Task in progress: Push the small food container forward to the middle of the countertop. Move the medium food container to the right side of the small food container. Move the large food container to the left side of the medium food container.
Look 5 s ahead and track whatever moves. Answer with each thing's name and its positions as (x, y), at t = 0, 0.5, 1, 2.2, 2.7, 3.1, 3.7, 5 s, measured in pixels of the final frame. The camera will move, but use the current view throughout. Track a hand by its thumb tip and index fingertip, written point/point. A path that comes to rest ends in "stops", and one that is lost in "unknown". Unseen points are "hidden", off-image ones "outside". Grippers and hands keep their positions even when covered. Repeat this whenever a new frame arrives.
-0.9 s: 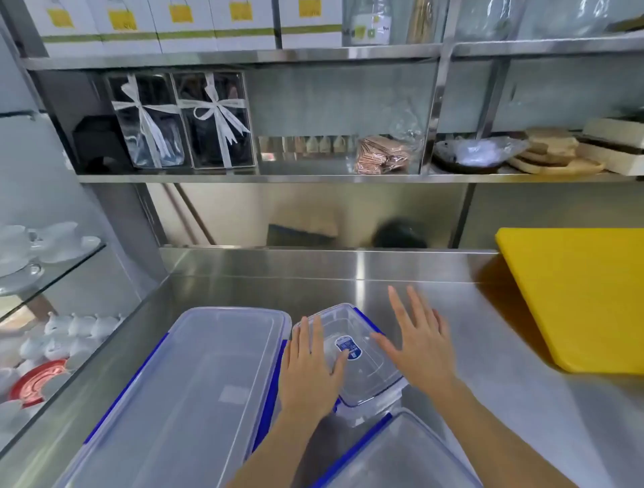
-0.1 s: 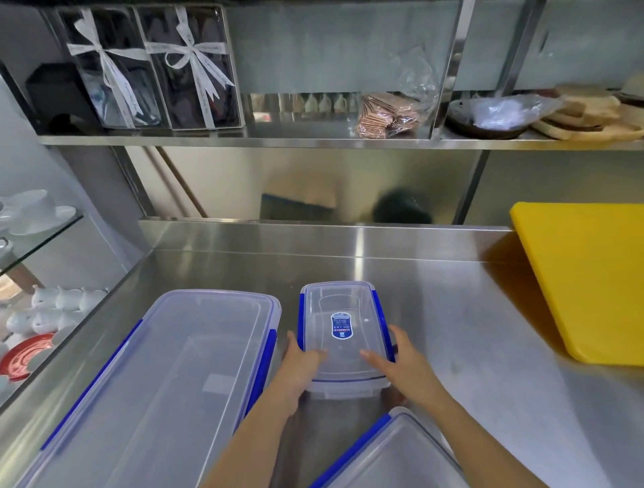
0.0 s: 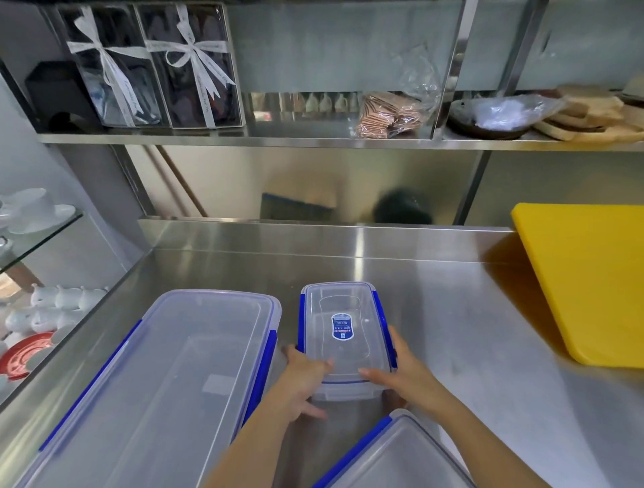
small clear food container with blue label: (344, 338) (354, 288) (357, 271) stops
medium clear food container with blue clips: (397, 460) hidden hidden outside (417, 436) (470, 371) (443, 276) (438, 281)
large clear food container with blue clips: (171, 392) (171, 392) (171, 392) (171, 392) (171, 392) (171, 392) (171, 392) (199, 398)
left hand: (338, 361)/(304, 342) (334, 299)/(325, 292) (338, 276)/(319, 272) (367, 440)/(339, 467) (379, 414)/(365, 420) (450, 398)/(430, 362) (435, 287)/(421, 265) (121, 370)/(76, 359)
right hand: (354, 370)/(367, 324) (361, 331)/(370, 281) (363, 304)/(374, 269) (459, 484)/outside (449, 479)/(476, 440) (495, 396)/(529, 372) (459, 282)/(476, 270) (210, 385)/(250, 349)

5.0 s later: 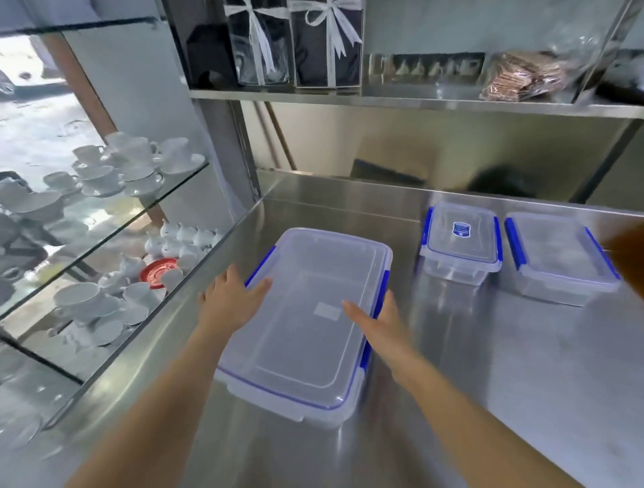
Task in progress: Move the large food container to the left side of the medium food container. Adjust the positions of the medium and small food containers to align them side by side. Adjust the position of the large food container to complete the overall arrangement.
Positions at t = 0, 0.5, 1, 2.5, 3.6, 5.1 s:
small clear food container with blue label: (461, 241) (461, 241) (461, 241) (461, 241) (464, 238) (475, 230)
medium clear food container with blue clips: (557, 257) (557, 257) (557, 257) (553, 251) (629, 269) (629, 269)
large clear food container with blue clips: (307, 320) (314, 300) (342, 233) (364, 220) (364, 220) (331, 225)
left hand: (269, 277)/(233, 265) (268, 279)/(257, 280) (303, 220)/(296, 225) (543, 258)/(511, 245) (456, 228)/(434, 216) (297, 221)/(279, 214)
right hand: (344, 299)/(369, 281) (352, 290)/(383, 277) (373, 221)/(396, 213) (584, 264)/(617, 263) (519, 253)/(529, 246) (349, 240)/(378, 226)

